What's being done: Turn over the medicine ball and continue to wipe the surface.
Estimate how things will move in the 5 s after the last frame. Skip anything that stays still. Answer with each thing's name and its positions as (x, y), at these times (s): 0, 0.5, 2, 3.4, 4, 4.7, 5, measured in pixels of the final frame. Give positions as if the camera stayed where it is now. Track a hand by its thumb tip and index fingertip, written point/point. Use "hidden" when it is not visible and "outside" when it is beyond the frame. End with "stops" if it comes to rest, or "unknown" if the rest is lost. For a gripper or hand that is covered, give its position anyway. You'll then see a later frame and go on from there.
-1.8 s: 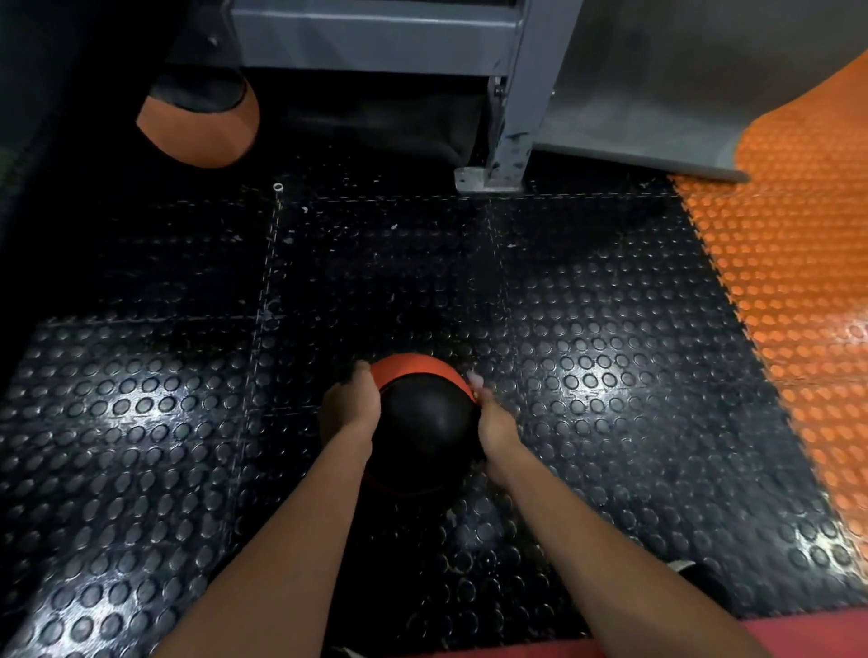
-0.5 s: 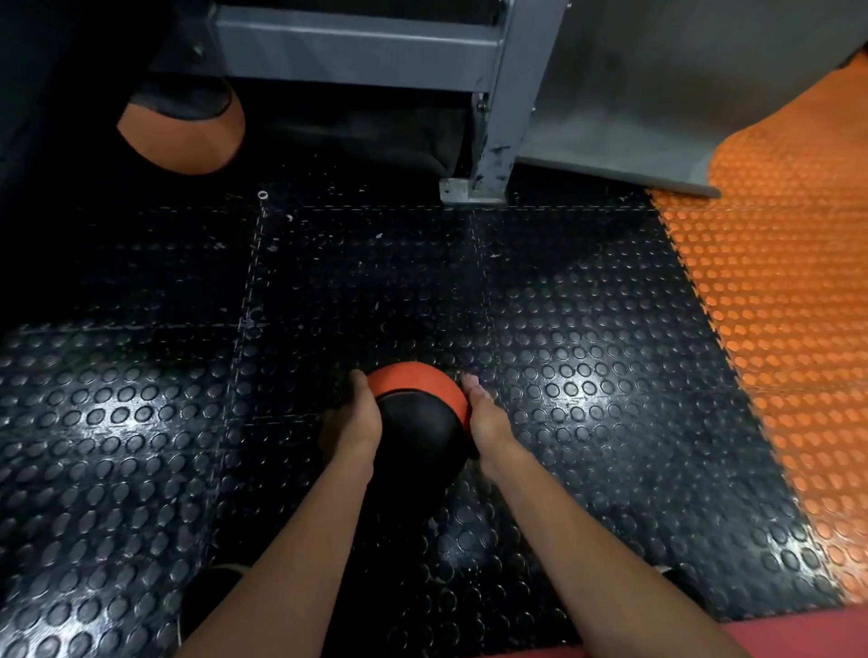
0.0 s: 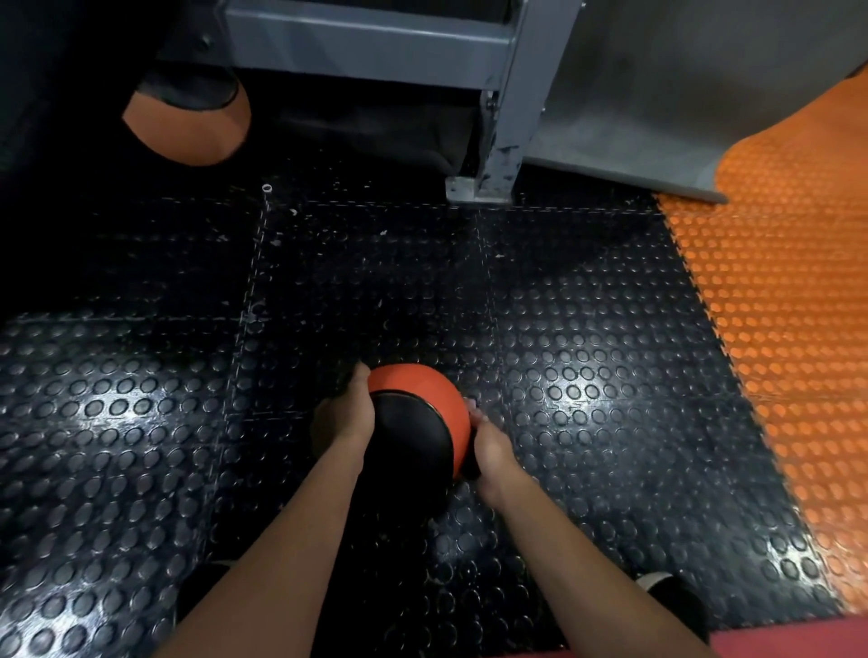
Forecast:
orange and black medicine ball: (406, 431) (406, 431) (397, 399) (378, 395) (389, 392) (398, 371) (400, 373)
patterned wiping cloth: (472, 406) (469, 391) (453, 342) (432, 334) (446, 343) (460, 303) (456, 325)
left hand: (359, 361)/(354, 404) (358, 362)/(356, 402) (382, 317)/(370, 345) (352, 322)/(356, 333) (365, 316)/(362, 343) (367, 321)/(361, 319) (367, 321)/(366, 317)
right hand: (467, 401)/(451, 403) (470, 388)/(450, 379) (455, 325)/(450, 342) (438, 342)/(427, 334) (453, 342)/(434, 336) (466, 311)/(461, 293) (453, 325)/(440, 331)

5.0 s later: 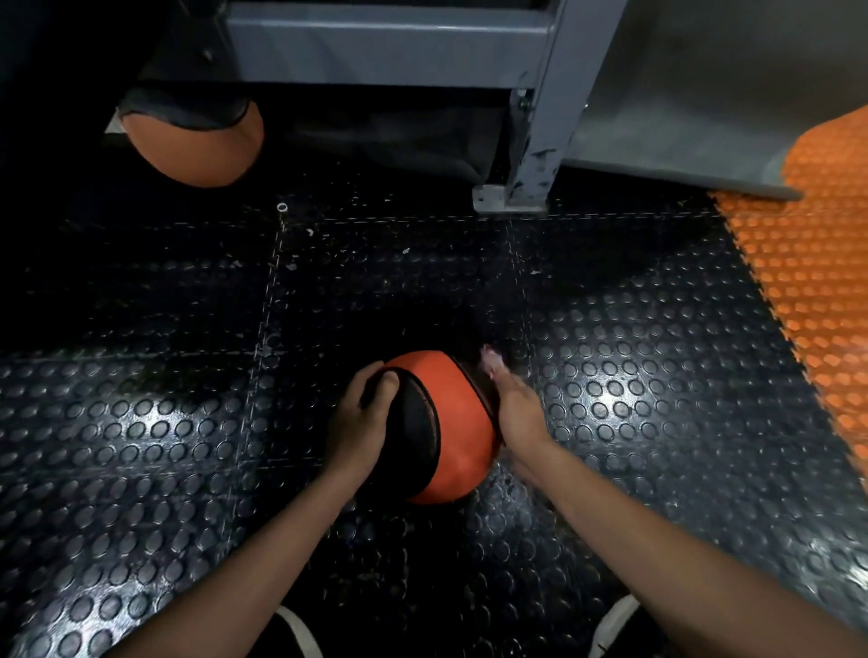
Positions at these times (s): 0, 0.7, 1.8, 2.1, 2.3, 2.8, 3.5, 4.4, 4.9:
orange and black medicine ball: (429, 426) (431, 431) (411, 429) (411, 432) (413, 433) (411, 438) stops
patterned wiping cloth: (491, 361) (500, 411) (473, 375) (470, 372) (472, 368) (472, 383) (489, 395) (468, 376) (478, 395)
left hand: (388, 370)/(388, 356) (391, 369)/(384, 357) (359, 356)/(365, 374) (357, 360)/(358, 372) (363, 361)/(358, 368) (378, 369)/(370, 361) (385, 378)/(392, 365) (383, 361)/(386, 353) (383, 366)/(387, 358)
right hand: (488, 363)/(472, 367) (490, 391)/(476, 412) (474, 382)/(455, 370) (473, 382)/(457, 375) (476, 375)/(460, 367) (474, 387)/(456, 380) (468, 390)/(458, 384) (475, 375)/(464, 369) (475, 392)/(462, 386)

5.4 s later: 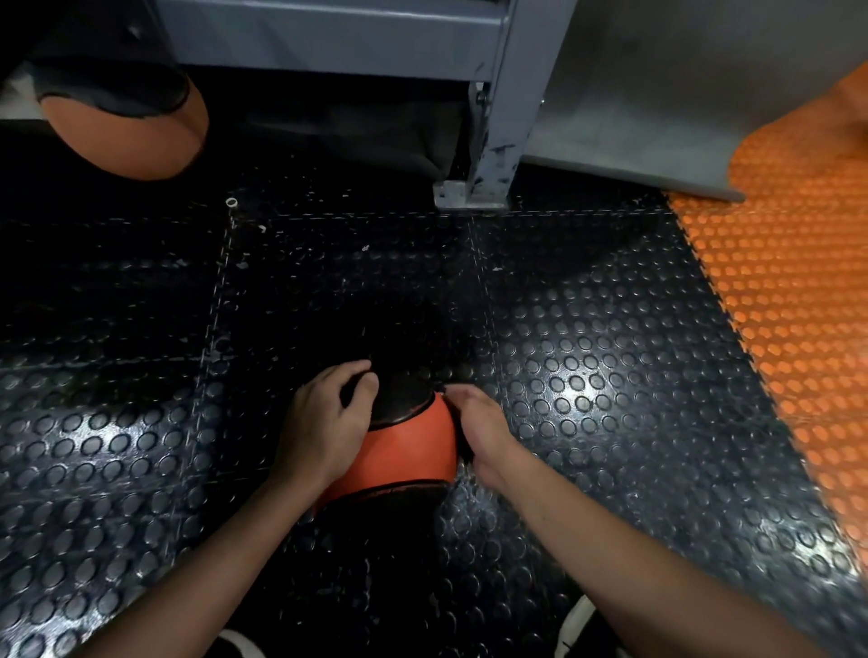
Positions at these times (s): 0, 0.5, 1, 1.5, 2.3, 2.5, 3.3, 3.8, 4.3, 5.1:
orange and black medicine ball: (381, 449) (380, 426) (384, 414) (381, 413) (381, 424) (388, 424) (386, 418) (386, 428) (366, 427) (383, 425)
patterned wiping cloth: (449, 397) (453, 370) (468, 359) (472, 353) (448, 370) (455, 368) (444, 355) (450, 366) (438, 370) (450, 368)
left hand: (370, 371)/(370, 362) (334, 361)/(341, 349) (343, 356)/(345, 337) (329, 355)/(331, 338) (339, 370)/(345, 342) (355, 370)/(358, 342) (337, 362)/(314, 363) (340, 357)/(338, 344) (309, 355)/(307, 363) (338, 352)/(340, 351)
right hand: (449, 396)/(432, 391) (459, 374)/(442, 371) (470, 354)/(472, 362) (472, 362)/(466, 344) (451, 376)/(433, 363) (458, 360)/(429, 363) (453, 362)/(431, 347) (455, 369)/(435, 357) (444, 375)/(425, 365) (455, 375)/(436, 358)

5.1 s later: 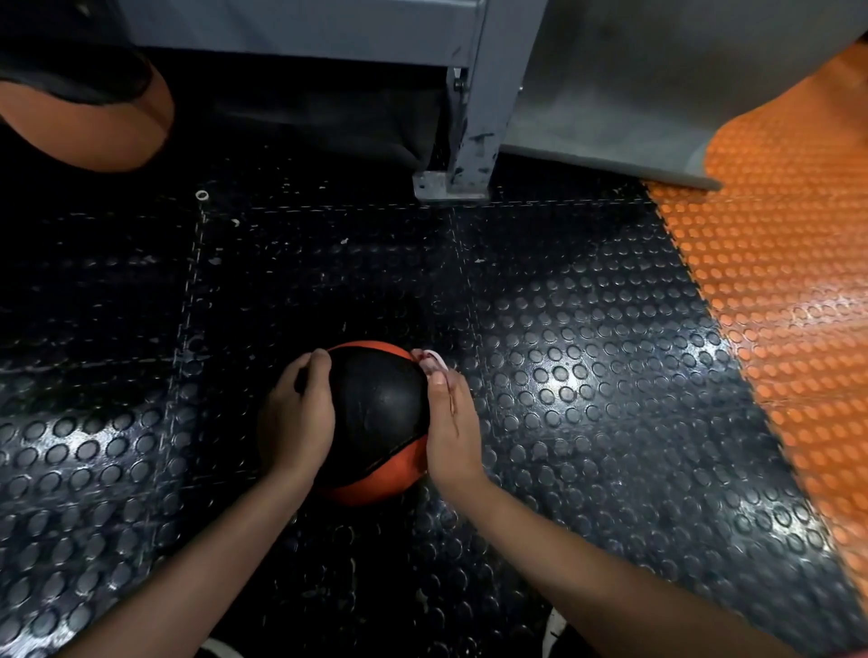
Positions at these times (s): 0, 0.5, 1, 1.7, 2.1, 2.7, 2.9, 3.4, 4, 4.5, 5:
orange and black medicine ball: (365, 422) (350, 428) (359, 422) (362, 417) (365, 422) (356, 423) (357, 419) (358, 404) (366, 415) (353, 413) (371, 417)
patterned wiping cloth: (431, 362) (422, 366) (426, 365) (426, 355) (433, 363) (426, 366) (435, 370) (417, 348) (436, 366) (401, 346) (434, 354)
left hand: (315, 349)/(318, 347) (293, 354)/(299, 354) (303, 340)/(308, 365) (293, 353)/(294, 361) (321, 344)/(314, 339) (291, 350)/(300, 367) (312, 333)/(306, 347) (302, 337)/(304, 335) (313, 342)/(316, 334) (277, 356)/(284, 382) (321, 338)/(327, 345)
right hand: (437, 369)/(417, 352) (427, 371)/(404, 359) (432, 362)/(402, 363) (431, 358)/(409, 344) (429, 355)/(410, 353) (417, 353)/(399, 358) (431, 361)/(415, 358) (420, 356)/(402, 342) (422, 351)/(402, 366) (404, 357)/(380, 344) (433, 354)/(410, 354)

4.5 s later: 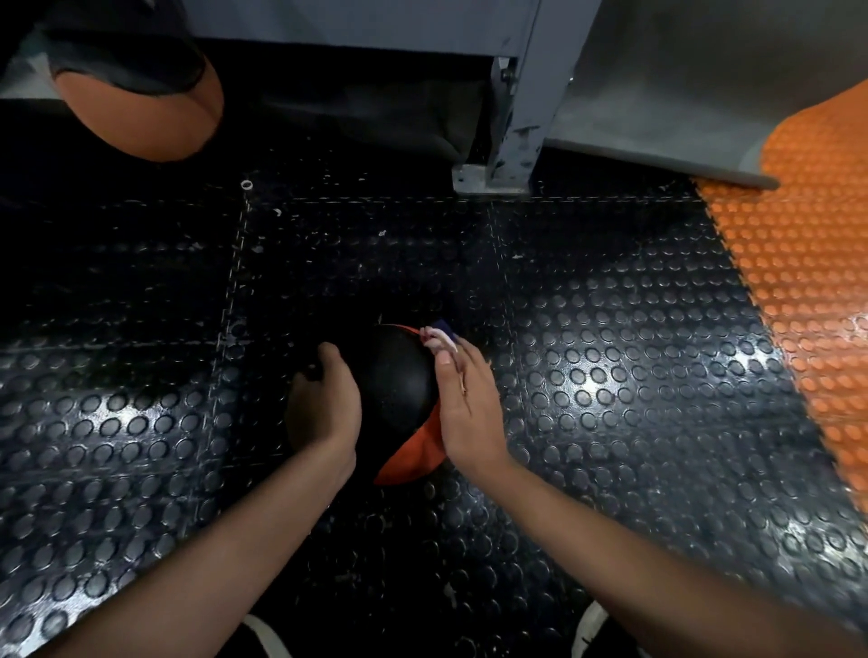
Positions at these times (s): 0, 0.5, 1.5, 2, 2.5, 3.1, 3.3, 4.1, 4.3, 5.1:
orange and black medicine ball: (389, 404) (408, 409) stops
patterned wiping cloth: (442, 339) (472, 349) (451, 330) (445, 340) (456, 337) (471, 348) (475, 352) (474, 339) (439, 338) (468, 347)
left hand: (319, 344)/(323, 370) (363, 328)/(366, 335) (354, 328)/(371, 353) (359, 327)/(373, 340) (370, 325)/(376, 334) (369, 325)/(377, 339) (366, 326)/(376, 343) (370, 323)/(383, 346) (365, 324)/(379, 340) (377, 326)/(383, 330)
right hand: (445, 351)/(420, 337) (471, 349)/(448, 348) (460, 332)/(436, 324) (450, 350)/(428, 339) (461, 346)/(436, 340) (473, 343)/(449, 347) (475, 344)/(447, 356) (476, 333)/(448, 343) (452, 351)/(425, 341) (468, 344)/(443, 353)

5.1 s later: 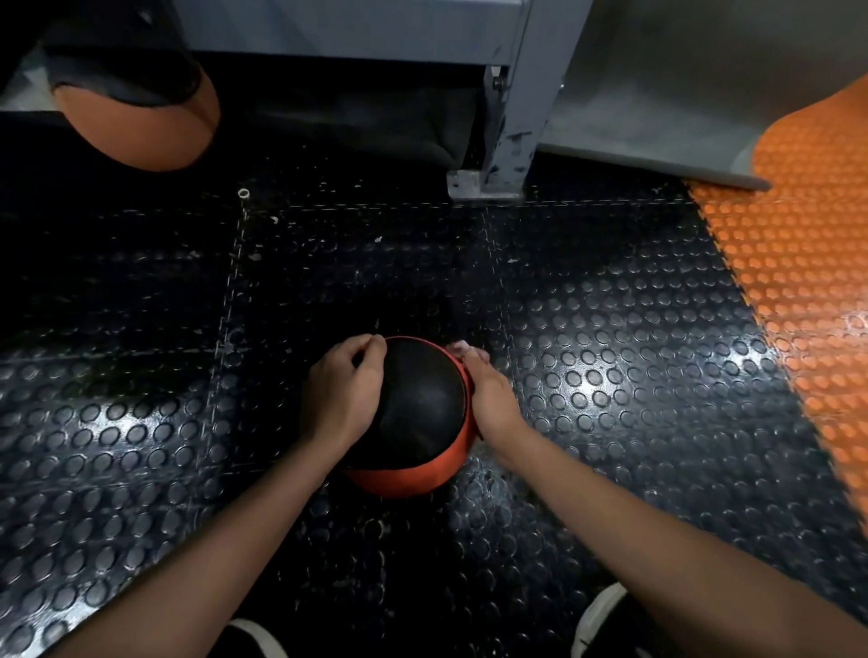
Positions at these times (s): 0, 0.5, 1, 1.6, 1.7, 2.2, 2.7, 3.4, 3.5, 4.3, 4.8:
patterned wiping cloth: (464, 351) (462, 355) (468, 363) (480, 360) (461, 345) (476, 351) (487, 393) (459, 348) (467, 352) (462, 339) (453, 329)
left hand: (373, 332)/(380, 336) (379, 338)/(380, 336) (354, 339)/(349, 373) (388, 339)/(372, 324) (387, 339)/(375, 323) (381, 331)/(365, 333) (378, 331)/(365, 342) (378, 327)/(369, 336) (378, 327)/(371, 337) (377, 324)/(378, 341) (354, 324)/(348, 361)
right hand: (463, 349)/(439, 358) (463, 349)/(436, 357) (460, 354)/(432, 365) (487, 369)/(470, 350) (468, 356)/(446, 336) (481, 353)/(462, 343) (482, 380)/(453, 389) (466, 355)/(447, 348) (468, 352)/(445, 352) (463, 343)/(440, 338) (463, 336)/(441, 326)

